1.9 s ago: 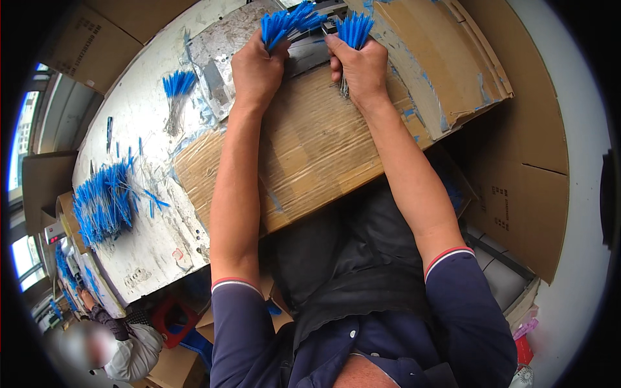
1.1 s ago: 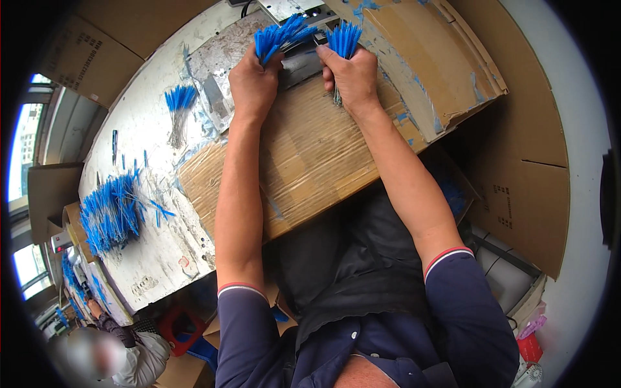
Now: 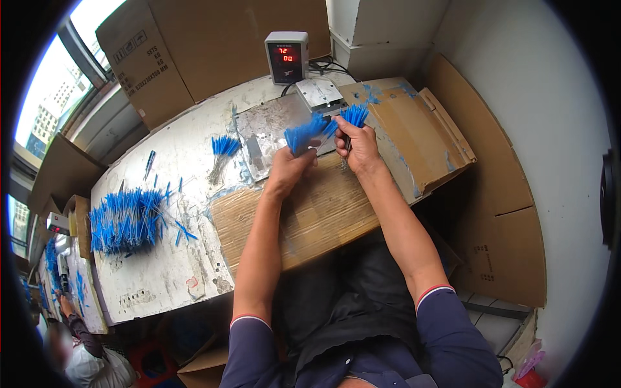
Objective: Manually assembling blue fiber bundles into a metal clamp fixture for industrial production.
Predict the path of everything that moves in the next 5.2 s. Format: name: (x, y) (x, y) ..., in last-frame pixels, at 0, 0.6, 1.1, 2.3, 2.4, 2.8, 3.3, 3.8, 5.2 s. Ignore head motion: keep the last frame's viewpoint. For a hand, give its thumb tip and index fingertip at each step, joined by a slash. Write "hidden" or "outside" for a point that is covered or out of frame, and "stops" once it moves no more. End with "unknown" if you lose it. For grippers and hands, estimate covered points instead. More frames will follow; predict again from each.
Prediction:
bundle of blue-tipped wire brushes: (302, 139) (319, 144) (312, 146) (294, 138) (295, 139) (297, 141) (273, 142) (277, 141) (315, 134)
bundle of blue-tipped wire brushes: (351, 127) (343, 109) (327, 112) (334, 156) (334, 156) (338, 155) (352, 141) (354, 133) (356, 139)
left hand: (314, 150)/(317, 144) (326, 150)/(327, 153) (325, 149)/(324, 157) (307, 141)/(306, 141) (309, 143)/(309, 141) (313, 145)/(312, 142) (289, 138)/(290, 140) (291, 137)/(291, 140) (303, 143)/(305, 137)
right hand: (338, 117)/(340, 123) (326, 105)/(328, 111) (309, 112)/(314, 118) (321, 158)/(320, 156) (320, 159)/(320, 157) (326, 154)/(326, 154) (335, 144)/(341, 140) (337, 135)/(343, 133) (337, 142)/(343, 139)

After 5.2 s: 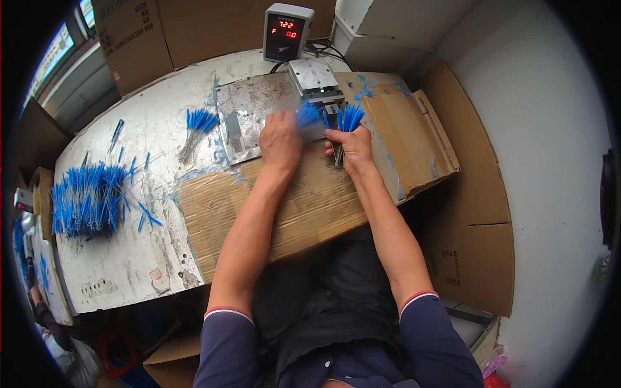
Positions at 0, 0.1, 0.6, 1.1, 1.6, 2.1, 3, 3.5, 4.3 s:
bundle of blue-tipped wire brushes: (304, 118) (301, 114) (289, 107) (302, 114) (306, 118) (302, 116) (305, 119) (273, 106) (286, 105)
left hand: (289, 127)/(292, 121) (286, 125)/(288, 119) (282, 119)/(281, 111) (291, 125)/(291, 116) (294, 126)/(295, 118) (301, 123)/(296, 117) (303, 128)/(303, 122) (283, 110)/(284, 112) (284, 115)/(279, 110)
right hand: (326, 130)/(332, 128) (326, 128)/(333, 126) (324, 122)/(330, 121) (331, 120)/(333, 119) (335, 125)/(338, 125) (339, 114)/(344, 114) (334, 118)/(338, 117) (326, 127)/(335, 124) (330, 122)/(334, 123)

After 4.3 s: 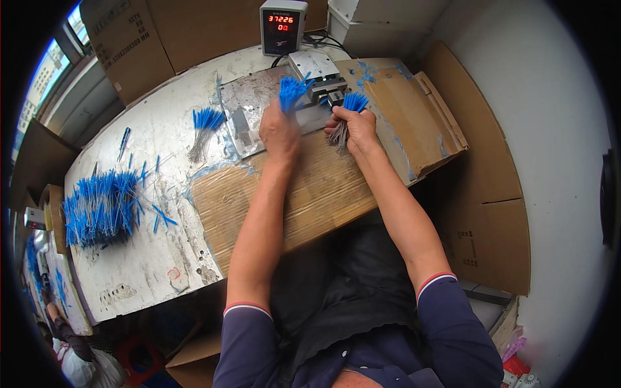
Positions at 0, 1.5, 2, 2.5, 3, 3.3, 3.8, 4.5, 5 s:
bundle of blue-tipped wire brushes: (290, 97) (288, 97) (304, 98) (301, 99) (293, 97) (303, 99) (305, 100) (293, 95) (304, 98)
left hand: (289, 107)/(284, 102) (285, 107)/(282, 102) (297, 114)/(293, 108) (294, 114)/(292, 109) (287, 107)/(285, 104) (294, 114)/(290, 108) (295, 112)/(294, 109) (287, 107)/(284, 104) (296, 114)/(290, 107)

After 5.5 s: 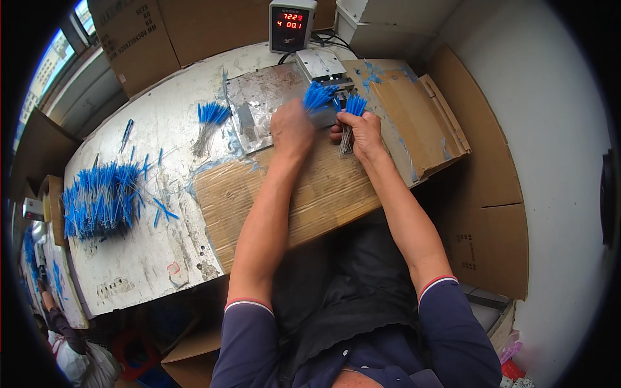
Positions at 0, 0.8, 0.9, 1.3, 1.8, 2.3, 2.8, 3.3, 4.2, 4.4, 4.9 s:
bundle of blue-tipped wire brushes: (314, 99) (310, 94) (311, 94) (294, 91) (289, 91) (311, 94) (319, 98) (304, 91) (315, 97) (318, 97) (305, 92)
bundle of blue-tipped wire brushes: (352, 117) (340, 124) (343, 123) (351, 111) (354, 112) (358, 116) (351, 118) (356, 109) (370, 108) (362, 116) (358, 117)
left hand: (302, 112)/(302, 103) (309, 104)/(309, 100) (309, 104)/(309, 100) (297, 101)/(296, 97) (294, 100)/(288, 95) (301, 106)/(299, 104) (302, 111)/(303, 105) (298, 107)/(294, 104) (304, 111)/(304, 106) (304, 112)/(306, 109) (300, 108)/(296, 104)
right hand: (341, 113)/(343, 113) (323, 127)/(330, 122) (324, 126)/(331, 121) (336, 113)/(341, 110) (338, 112)/(344, 109) (344, 110)/(347, 108) (336, 120)/(339, 114) (341, 107)/(344, 104) (357, 96)/(360, 99) (345, 107)/(350, 107) (338, 114)/(345, 110)

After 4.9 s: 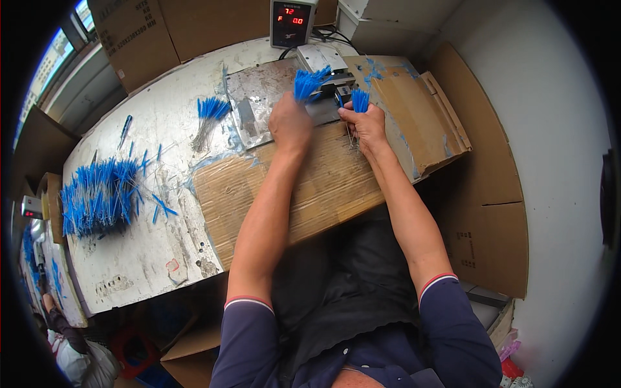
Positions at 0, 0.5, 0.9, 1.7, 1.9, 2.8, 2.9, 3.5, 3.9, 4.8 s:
bundle of blue-tipped wire brushes: (306, 87) (302, 86) (312, 91) (314, 90) (304, 86) (313, 91) (314, 91) (300, 86) (308, 87) (323, 95)

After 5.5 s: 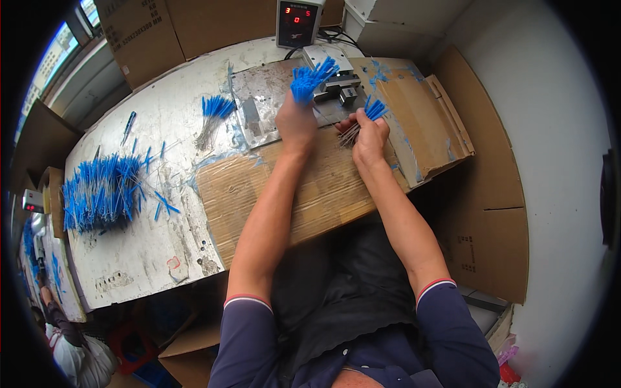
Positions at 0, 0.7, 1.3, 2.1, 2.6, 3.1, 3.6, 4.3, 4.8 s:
bundle of blue-tipped wire brushes: (305, 86) (301, 86) (296, 85) (319, 91) (323, 92) (313, 88) (313, 87) (321, 91) (320, 91)
bundle of blue-tipped wire brushes: (366, 118) (346, 118) (363, 110) (363, 111) (362, 116) (360, 111) (359, 109) (363, 114) (360, 116)
left hand: (310, 97)/(306, 90) (311, 95)/(310, 94) (305, 93)/(305, 93) (308, 104)/(308, 99) (309, 108)/(310, 100) (304, 105)/(304, 102) (304, 99)/(303, 96) (309, 105)/(308, 102) (307, 106)/(307, 105)
right hand: (359, 108)/(358, 113) (329, 121)/(333, 117) (345, 113)/(350, 107) (350, 106)/(352, 106) (347, 113)/(353, 111) (344, 108)/(351, 108) (343, 103)/(350, 104) (350, 102)/(355, 102) (346, 109)/(353, 109)

